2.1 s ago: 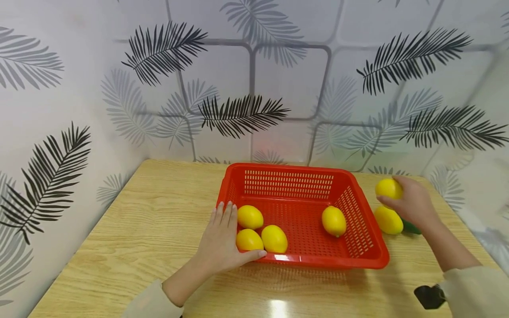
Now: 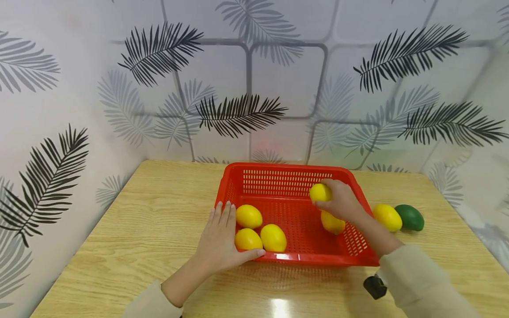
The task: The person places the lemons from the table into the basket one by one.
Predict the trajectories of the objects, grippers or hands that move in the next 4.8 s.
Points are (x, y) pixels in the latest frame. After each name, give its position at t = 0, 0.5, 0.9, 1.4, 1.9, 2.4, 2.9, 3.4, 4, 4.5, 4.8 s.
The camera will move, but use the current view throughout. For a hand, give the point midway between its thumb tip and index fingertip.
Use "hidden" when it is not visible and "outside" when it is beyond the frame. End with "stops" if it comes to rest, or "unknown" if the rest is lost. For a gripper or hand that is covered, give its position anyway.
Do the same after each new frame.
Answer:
yellow lemon: (321, 193) (309, 210) (306, 219) (304, 225) (307, 229) stops
right hand: (314, 189) (302, 204) (299, 214) (298, 218) (300, 208) (317, 199) (335, 194) (351, 193) (365, 195) (369, 200) (370, 205)

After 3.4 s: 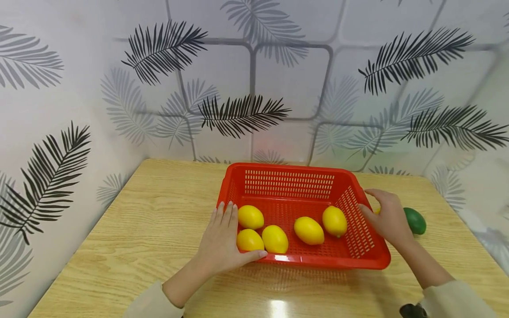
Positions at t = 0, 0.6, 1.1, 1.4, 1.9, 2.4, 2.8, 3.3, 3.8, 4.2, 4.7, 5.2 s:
yellow lemon: (383, 215) (383, 215) (383, 215) (386, 216) (385, 216) (384, 216) (384, 217) (383, 216) (383, 215) (384, 211) (386, 207) (388, 200)
right hand: (354, 195) (367, 198) (372, 203) (372, 207) (373, 210) (374, 210) (375, 211) (372, 211) (373, 211) (374, 207) (376, 202) (377, 195)

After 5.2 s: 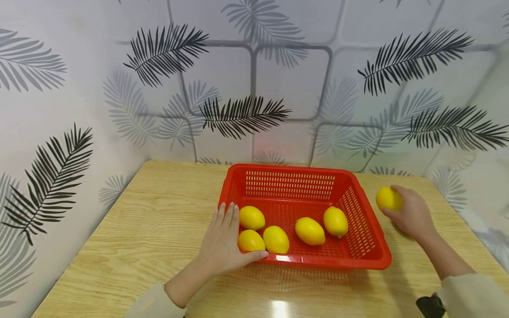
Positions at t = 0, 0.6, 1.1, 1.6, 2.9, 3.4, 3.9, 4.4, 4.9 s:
yellow lemon: (389, 200) (387, 194) (377, 193) (359, 205) (338, 244) (335, 246) (340, 247) stops
right hand: (377, 195) (375, 190) (366, 190) (349, 200) (329, 240) (327, 241) (345, 206) (370, 200) (380, 203)

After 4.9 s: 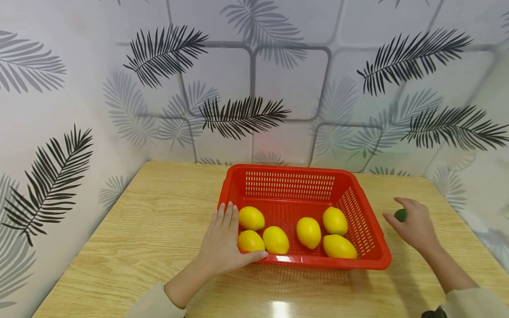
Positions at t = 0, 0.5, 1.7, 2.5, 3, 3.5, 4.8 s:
dark green lemon: (402, 216) (404, 217) (406, 217) (406, 220) (405, 214) (403, 209) (391, 194)
right hand: (380, 203) (390, 207) (398, 214) (398, 214) (396, 210) (394, 206) (383, 190)

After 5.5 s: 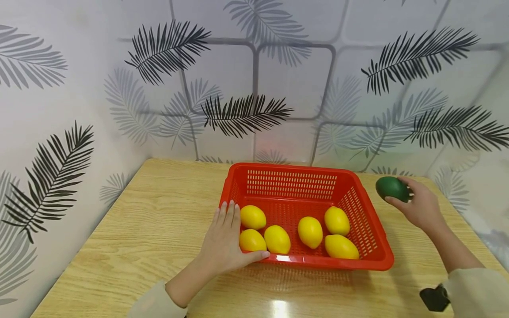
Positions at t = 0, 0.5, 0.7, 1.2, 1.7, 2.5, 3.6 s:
dark green lemon: (392, 190) (383, 187) (378, 186) (363, 189) (341, 192) (317, 204) hidden
right hand: (382, 186) (374, 184) (369, 184) (354, 186) (335, 189) (312, 201) unknown

